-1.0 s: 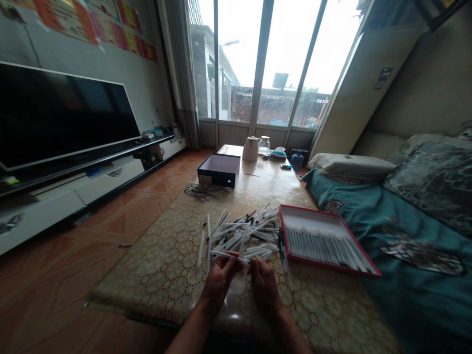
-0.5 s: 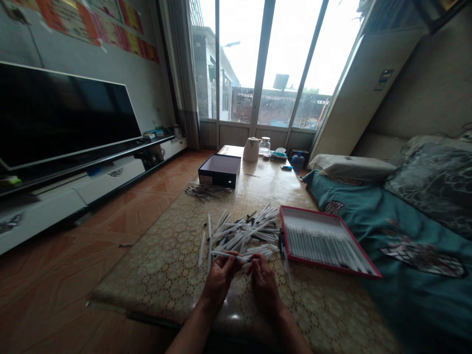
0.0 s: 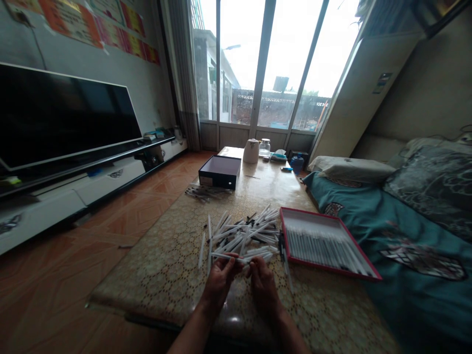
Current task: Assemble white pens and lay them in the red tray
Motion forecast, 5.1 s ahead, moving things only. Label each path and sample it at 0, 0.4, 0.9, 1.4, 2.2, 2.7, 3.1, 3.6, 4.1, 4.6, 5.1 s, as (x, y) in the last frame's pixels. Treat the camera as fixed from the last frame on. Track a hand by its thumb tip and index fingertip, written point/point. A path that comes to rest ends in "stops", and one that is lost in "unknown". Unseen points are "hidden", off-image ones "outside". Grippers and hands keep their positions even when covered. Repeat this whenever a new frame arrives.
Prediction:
white pen: (232, 258) (231, 259) (232, 258) (232, 259) (262, 245) (260, 248) (256, 246) (244, 251) (239, 260) (239, 267) (249, 276)
left hand: (234, 259)/(235, 257) (235, 260)/(237, 258) (236, 260)/(237, 257) (236, 261)/(238, 258) (239, 249)/(240, 245) (224, 244)/(226, 243) (224, 236)/(224, 234) (225, 249)/(222, 247) (230, 254)/(230, 255) (229, 268)/(231, 275) (234, 277)/(237, 284)
right hand: (253, 264)/(250, 270) (253, 265)/(250, 273) (253, 264)/(250, 275) (255, 263)/(250, 271) (264, 261)/(262, 258) (264, 262)/(260, 259) (261, 260)/(257, 254) (253, 260)/(247, 255) (249, 267)/(245, 266) (252, 272)/(249, 273) (255, 279)/(256, 290)

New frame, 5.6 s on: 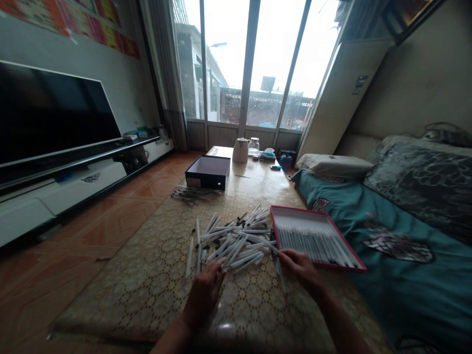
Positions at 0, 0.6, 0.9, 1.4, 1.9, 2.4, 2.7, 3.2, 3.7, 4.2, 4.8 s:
white pen: (276, 251) (291, 240) hidden hidden hidden hidden hidden hidden hidden hidden hidden
white pen: hidden hidden hidden (269, 257) (259, 262) (243, 263) (240, 268) (240, 274) (225, 272) (213, 265) (207, 264)
left hand: (225, 274)/(229, 261) (225, 277)/(230, 278) (224, 276)/(230, 279) (232, 291)/(242, 283) (230, 273)/(233, 255) (234, 280)/(237, 279) (228, 276)/(229, 269) (232, 283)/(239, 262) (226, 268)/(226, 268) (216, 266)/(215, 263) (210, 265)/(209, 262)
right hand: (280, 254)/(275, 258) (295, 234)/(294, 236) (281, 255)/(280, 257) (269, 269)/(270, 262) (263, 269)/(261, 262) (250, 276)/(248, 271) (251, 278)/(249, 276) (251, 280)/(254, 269) (271, 263)/(272, 263) (279, 264)/(279, 270) (270, 288)/(269, 286)

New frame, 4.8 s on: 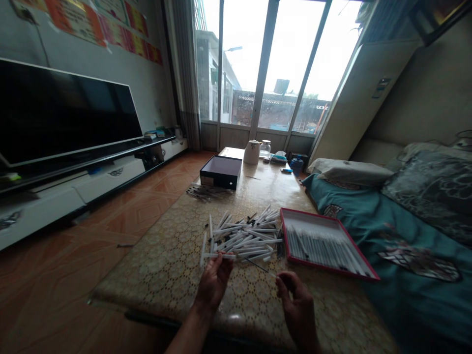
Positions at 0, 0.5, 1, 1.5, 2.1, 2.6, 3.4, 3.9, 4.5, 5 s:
white pen: (220, 256) (220, 256) (221, 256) (224, 256) (222, 256) (229, 259) (232, 261) stops
thin pen ink refill: (261, 267) (257, 268) (256, 270) (252, 261) hidden hidden hidden hidden hidden hidden
left hand: (222, 257)/(222, 254) (222, 257)/(222, 255) (225, 257)/(224, 255) (224, 258)/(224, 254) (226, 257)/(225, 254) (234, 261)/(233, 258) (238, 262)/(237, 259) stops
right hand: (279, 282)/(277, 281) (276, 282)/(275, 283) (276, 281)/(275, 284) (266, 256)/(261, 255) (259, 224)/(254, 225) (261, 259)/(260, 260) (253, 268)/(252, 264) (255, 266)/(254, 277) (255, 265)/(251, 266) (254, 265)/(251, 267)

